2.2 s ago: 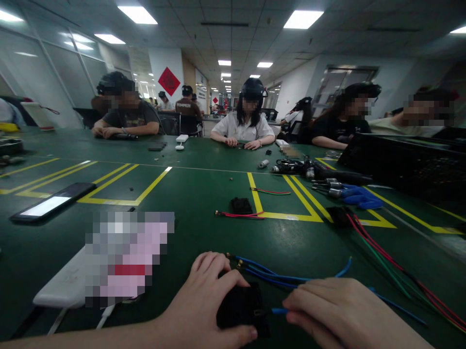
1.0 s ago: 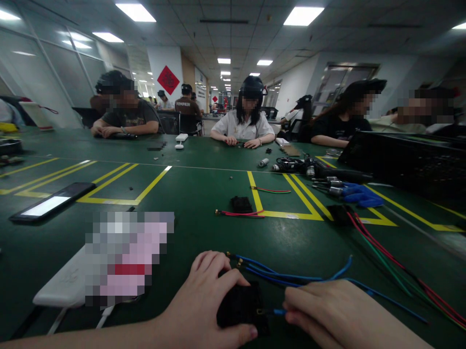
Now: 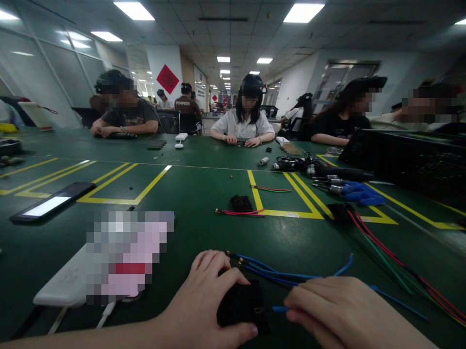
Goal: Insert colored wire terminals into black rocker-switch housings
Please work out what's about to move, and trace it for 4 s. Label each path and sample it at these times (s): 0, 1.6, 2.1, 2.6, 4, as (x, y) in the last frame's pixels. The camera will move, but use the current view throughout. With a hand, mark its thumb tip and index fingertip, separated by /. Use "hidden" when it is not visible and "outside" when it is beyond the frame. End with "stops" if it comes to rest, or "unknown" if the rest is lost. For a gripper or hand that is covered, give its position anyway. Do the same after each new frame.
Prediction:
blue wire with terminal: hidden (282, 311) (282, 314) (283, 314) (266, 277)
left hand: (247, 335)/(247, 292) (248, 338)/(247, 294) (249, 338)/(248, 293) (248, 342)/(248, 296) (240, 344)/(248, 301)

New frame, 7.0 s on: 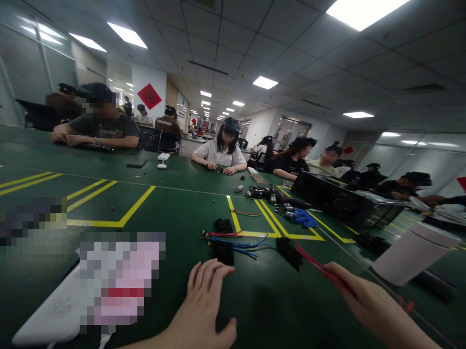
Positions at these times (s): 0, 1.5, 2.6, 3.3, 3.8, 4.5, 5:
black switch with red and green wires: (290, 252) (238, 302) stops
left hand: (223, 321)/(233, 273) (231, 331)/(236, 296) (232, 330)/(235, 296) (229, 330)/(235, 296) (227, 328)/(235, 295) (225, 327)/(234, 296) (223, 328)/(233, 297)
right hand: (329, 278)/(318, 271) (259, 293)/(255, 305) (263, 294)/(256, 301) (257, 289)/(258, 302) (259, 288)/(260, 301) (259, 289)/(261, 302) (263, 291)/(260, 302)

